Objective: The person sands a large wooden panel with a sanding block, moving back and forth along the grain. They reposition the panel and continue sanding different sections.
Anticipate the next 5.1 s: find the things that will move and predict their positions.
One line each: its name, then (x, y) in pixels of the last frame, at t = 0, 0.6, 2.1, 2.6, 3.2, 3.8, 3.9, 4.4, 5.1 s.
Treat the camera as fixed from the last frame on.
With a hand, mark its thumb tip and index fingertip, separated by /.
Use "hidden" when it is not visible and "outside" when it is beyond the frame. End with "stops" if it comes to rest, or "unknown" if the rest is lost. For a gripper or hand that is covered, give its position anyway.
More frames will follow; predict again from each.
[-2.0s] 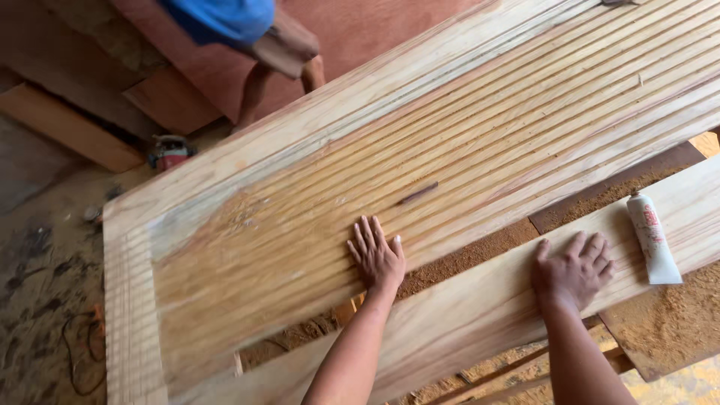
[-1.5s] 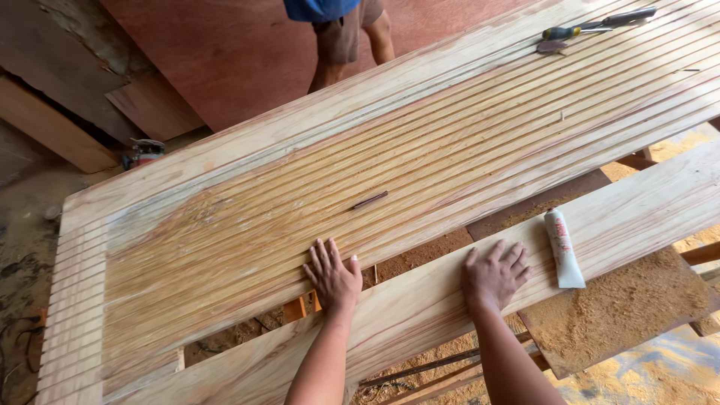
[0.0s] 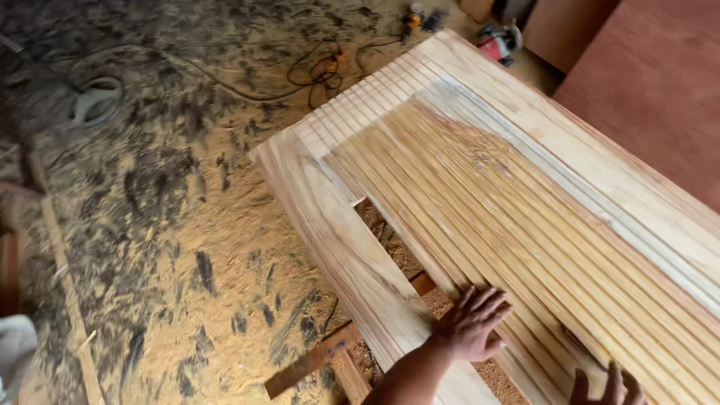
thin dark folded sandpaper strip: (583, 347) (622, 329) outside outside outside outside outside outside outside
left hand: (505, 348)/(509, 305) (570, 299)/(537, 263) (576, 304)/(549, 270) (583, 307)/(555, 273) (582, 310)/(555, 275) (586, 309)/(554, 274) (583, 309)/(550, 275) (580, 306)/(554, 272) (589, 295)/(556, 261)
right hand: (568, 362)/(589, 354) (588, 333)/(597, 334) outside (682, 402)/(691, 403) outside outside outside outside (676, 376)/(685, 394)

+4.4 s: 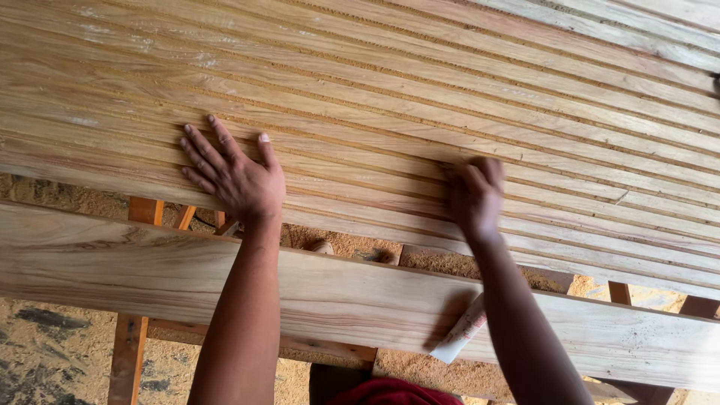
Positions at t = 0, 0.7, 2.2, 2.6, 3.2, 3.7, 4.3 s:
thin dark folded sandpaper strip: (454, 168) (395, 156) (378, 156) (429, 166) (508, 181) (575, 194) (471, 161)
left hand: (264, 134)/(209, 116) (246, 122)/(185, 104) (247, 143)/(186, 130) (250, 142)/(190, 125) (268, 141)/(209, 123) (280, 145)/(222, 128) (278, 148)/(218, 133)
right hand: (454, 173)/(457, 173) (376, 138)/(389, 150) (383, 163)/(378, 159) (411, 175)/(414, 177) (422, 175)/(422, 171) (566, 187)/(568, 189) (469, 170)/(471, 170)

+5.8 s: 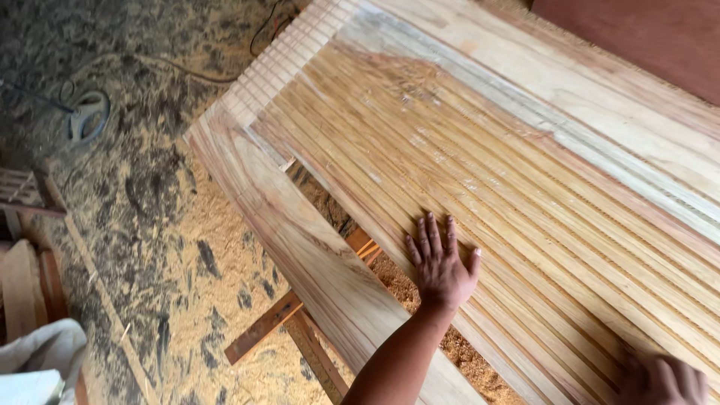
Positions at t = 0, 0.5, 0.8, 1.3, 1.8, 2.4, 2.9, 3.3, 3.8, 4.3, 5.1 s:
thin dark folded sandpaper strip: hidden hidden hidden hidden (669, 378) (712, 393) outside hidden hidden hidden (603, 306)
left hand: (475, 248)/(443, 215) (473, 247)/(441, 214) (471, 247)/(441, 215) (477, 253)/(445, 219) (482, 251)/(451, 216) (478, 252)/(448, 219) (487, 257)/(457, 223) (485, 256)/(455, 222) (480, 251)/(450, 216) stops
right hand: (630, 352)/(634, 352) (601, 334)/(605, 329) (575, 310)/(574, 310) (584, 316)/(588, 328) (659, 371)/(663, 387) (691, 390)/(690, 393) outside (544, 274)/(544, 253) (532, 273)/(542, 258) (531, 273)/(535, 274) (604, 311)/(605, 316)

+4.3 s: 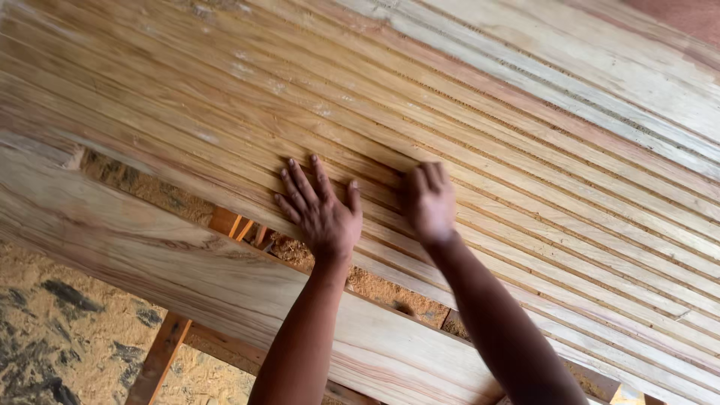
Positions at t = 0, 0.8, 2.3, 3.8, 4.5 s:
thin dark folded sandpaper strip: hidden (466, 199) hidden (342, 183) (342, 183)
left hand: (351, 175)/(308, 148) (353, 176)/(308, 150) (356, 182)/(312, 153) (338, 197)/(303, 168) (329, 193)/(296, 164)
right hand: (402, 179)/(406, 180) (466, 192)/(468, 197) (374, 161)/(376, 147) (471, 230)/(512, 239) (453, 236)/(504, 247)

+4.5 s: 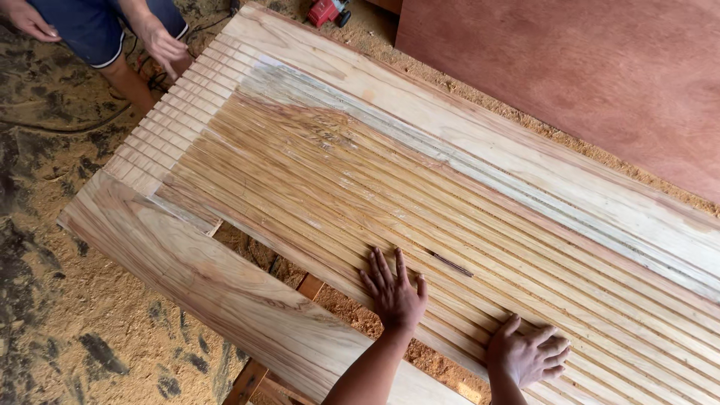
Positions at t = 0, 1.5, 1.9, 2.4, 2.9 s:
thin dark folded sandpaper strip: (450, 263) (469, 277) (490, 286) hidden hidden
left hand: (419, 271)/(394, 246) (460, 286)/(455, 277) (473, 284)/(472, 292) (473, 288)/(471, 292) (488, 294)/(479, 298)

